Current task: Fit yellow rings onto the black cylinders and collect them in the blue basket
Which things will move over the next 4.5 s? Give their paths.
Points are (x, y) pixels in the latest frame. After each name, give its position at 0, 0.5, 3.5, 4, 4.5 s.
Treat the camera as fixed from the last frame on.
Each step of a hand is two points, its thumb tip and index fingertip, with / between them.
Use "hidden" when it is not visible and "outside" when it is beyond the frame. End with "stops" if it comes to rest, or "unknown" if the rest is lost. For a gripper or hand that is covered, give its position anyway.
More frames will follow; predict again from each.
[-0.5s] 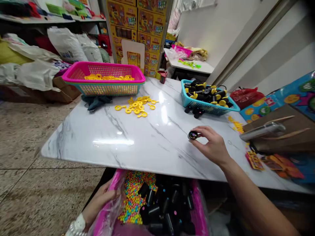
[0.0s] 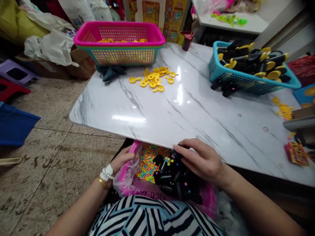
black plastic cylinder: (179, 149) (188, 146) (216, 80) (221, 84) (221, 84)
right hand: (185, 155)/(175, 148) (189, 152)/(185, 139) (211, 82)/(209, 78) (252, 111)/(251, 103) (267, 140)/(262, 133)

